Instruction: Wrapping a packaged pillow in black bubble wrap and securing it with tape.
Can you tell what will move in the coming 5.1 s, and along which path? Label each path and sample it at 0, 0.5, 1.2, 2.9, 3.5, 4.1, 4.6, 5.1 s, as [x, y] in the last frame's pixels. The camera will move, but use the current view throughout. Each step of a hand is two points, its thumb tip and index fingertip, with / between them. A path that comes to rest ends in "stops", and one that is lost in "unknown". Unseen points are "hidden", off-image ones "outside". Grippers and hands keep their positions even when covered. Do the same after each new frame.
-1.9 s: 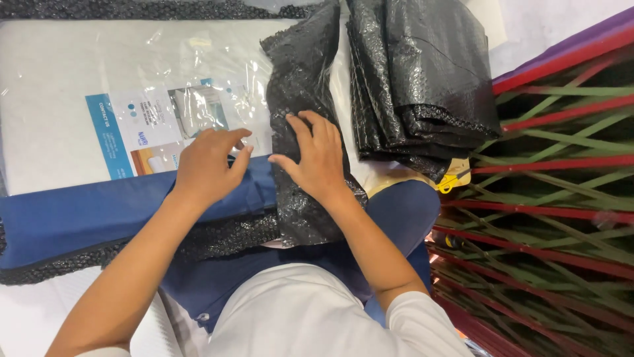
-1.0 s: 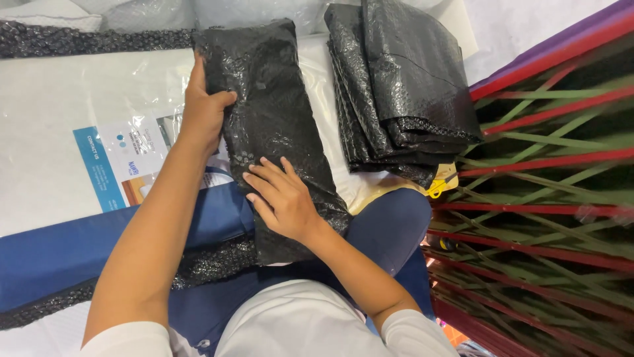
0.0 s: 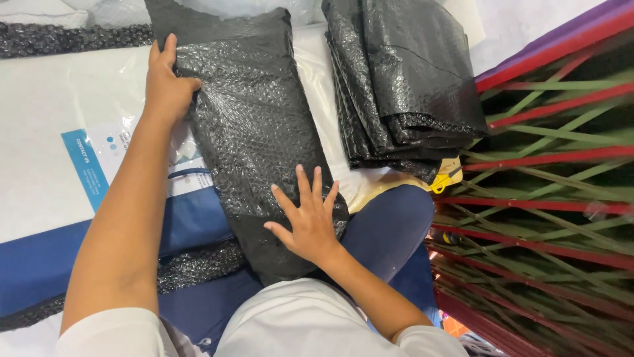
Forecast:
packaged white pillow in clear and blue bag: [104, 159] [178, 159] [136, 156] [152, 175] [152, 175] [155, 156] [150, 170] [145, 171]
black bubble wrap sheet: [258, 139] [265, 148] [256, 144] [291, 163] [299, 154] [287, 153] [280, 153] [278, 156]
left hand: [197, 83]/[169, 35] [197, 78]/[185, 39] [127, 76]/[86, 28] unknown
right hand: [262, 227]/[269, 190] [324, 217]/[340, 192] [312, 186]/[324, 160] [315, 172]/[325, 146] [294, 185]/[292, 180] [278, 199]/[275, 192] [262, 191]/[255, 180] [237, 210]/[240, 187]

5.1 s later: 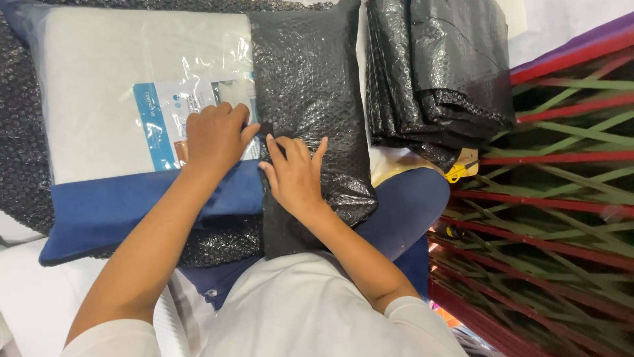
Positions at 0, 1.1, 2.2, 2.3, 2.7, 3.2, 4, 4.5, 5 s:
packaged white pillow in clear and blue bag: [178, 109] [179, 131] [170, 123] [162, 122] [183, 104] [205, 94] [227, 99] [227, 89] [237, 104]
black bubble wrap sheet: [309, 114] [298, 117] [305, 107] [276, 116] [283, 121] [195, 157] [198, 127] [194, 109] [215, 124]
left hand: [256, 127]/[241, 126] outside unknown
right hand: [262, 163]/[268, 140] [244, 165]/[240, 134] [234, 164]/[235, 129] [233, 164]/[233, 130] [235, 155]/[233, 132] [206, 164]/[220, 133] [216, 162]/[220, 145] [256, 138]/[254, 112] [268, 124]/[265, 97]

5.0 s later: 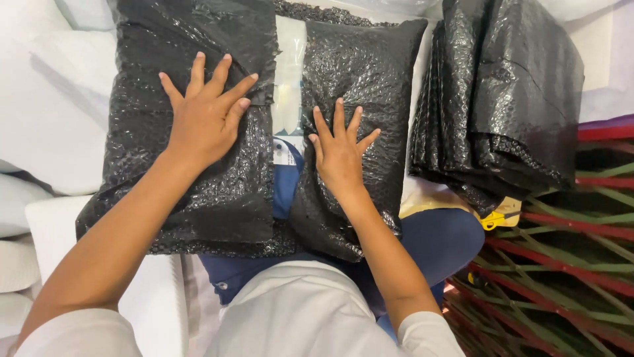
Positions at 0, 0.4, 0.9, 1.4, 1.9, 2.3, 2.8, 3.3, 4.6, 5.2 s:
packaged white pillow in clear and blue bag: [287, 114] [293, 121] [290, 117] [285, 94] [282, 94] [281, 108] [291, 104] [284, 111] [286, 116] [284, 99]
black bubble wrap sheet: [263, 129] [271, 137] [270, 136] [255, 140] [257, 139] [257, 131] [263, 122] [259, 129] [262, 128] [265, 120]
left hand: [246, 100]/[255, 80] [260, 114]/[269, 94] [267, 132]/[269, 108] [123, 145]/[96, 118] [130, 195]/[125, 168] [153, 208]/[104, 159] [191, 69]/[159, 34] [252, 90]/[241, 43] [269, 212]/[263, 158] [263, 208]/[268, 157]
right hand: [312, 137]/[315, 110] [322, 130]/[318, 106] [283, 135]/[304, 111] [270, 124]/[271, 86] [269, 120]/[264, 96] [299, 101]/[289, 69] [314, 91]/[318, 67] [318, 92]/[319, 67] [290, 212]/[303, 141] [300, 190]/[283, 159]

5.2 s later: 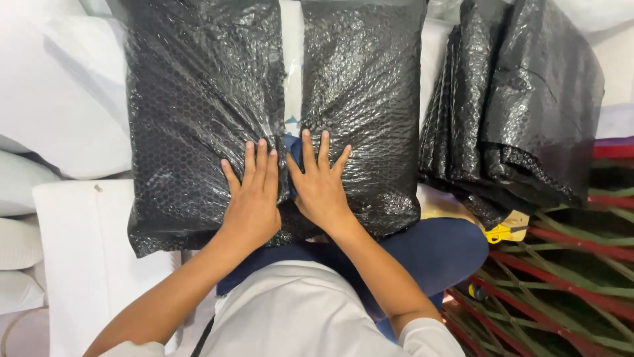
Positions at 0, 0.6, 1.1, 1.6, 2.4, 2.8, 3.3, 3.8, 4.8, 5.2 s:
packaged white pillow in clear and blue bag: [293, 94] [289, 98] [290, 105] [300, 97] [299, 91] [301, 111] [302, 114] [293, 110] [289, 121] [291, 103]
black bubble wrap sheet: [272, 114] [262, 117] [264, 117] [273, 107] [275, 104] [270, 127] [275, 130] [273, 123] [263, 137] [262, 113]
left hand: [264, 202]/[273, 152] [241, 184]/[220, 125] outside/[116, 11] outside [182, 48]/[149, 12] [253, 196]/[250, 155] [262, 203]/[272, 163] [254, 183]/[267, 145] [255, 206]/[252, 165] [143, 150]/[111, 127]
right hand: [303, 187]/[287, 154] [285, 205]/[260, 163] [286, 200]/[251, 179] [292, 188]/[260, 171] [291, 196]/[266, 164] [332, 190]/[350, 150] [322, 180]/[338, 142] [295, 161]/[314, 123] [304, 173]/[314, 134] [394, 141]/[424, 129]

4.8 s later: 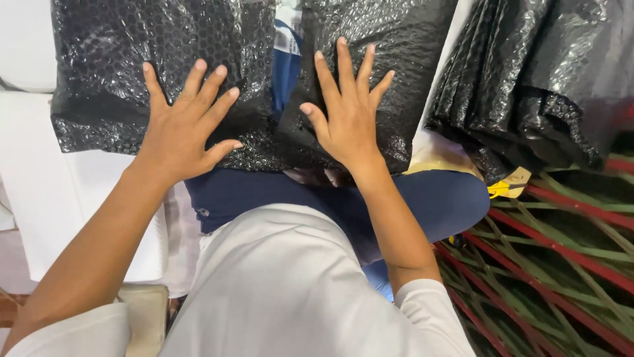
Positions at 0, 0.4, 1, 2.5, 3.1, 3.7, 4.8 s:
packaged white pillow in clear and blue bag: [287, 30] [291, 3] [298, 8] outside [301, 32] [289, 30] [297, 35]
black bubble wrap sheet: [253, 50] [252, 14] [255, 20] outside [260, 37] [254, 42] [253, 45]
left hand: [241, 141]/[238, 87] [86, 51]/[32, 10] outside outside [214, 125]/[233, 119] [236, 146]/[255, 132] [207, 81]/[229, 70]
right hand: [303, 104]/[318, 53] [415, 73]/[453, 61] outside outside [335, 139]/[328, 125] [283, 140]/[283, 114] [330, 107]/[304, 79]

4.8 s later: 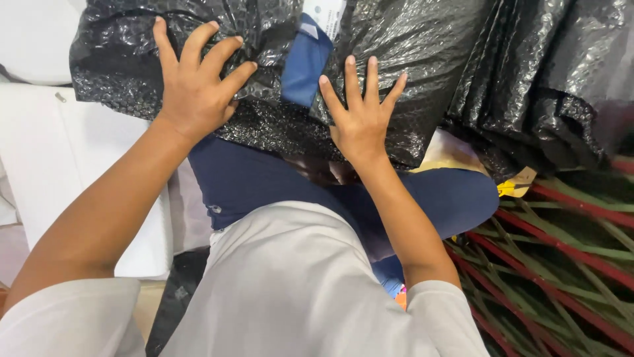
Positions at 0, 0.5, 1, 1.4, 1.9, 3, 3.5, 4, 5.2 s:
packaged white pillow in clear and blue bag: [317, 30] [335, 22] [320, 25] [313, 29] [318, 27] [330, 21] [336, 8] outside outside
black bubble wrap sheet: [272, 40] [277, 22] [278, 35] [268, 39] [271, 38] [283, 20] [286, 2] outside [307, 7]
left hand: [224, 75]/[248, 64] [276, 142]/[265, 131] [293, 84]/[292, 94] [282, 104]/[274, 103] [291, 145]/[287, 159] outside outside outside [296, 111]/[310, 85]
right hand: [344, 104]/[322, 75] [353, 120]/[366, 72] [355, 100]/[367, 56] [341, 104]/[358, 66] [402, 81]/[456, 51] outside/[512, 3] outside [407, 30]/outside [320, 96]/[317, 67]

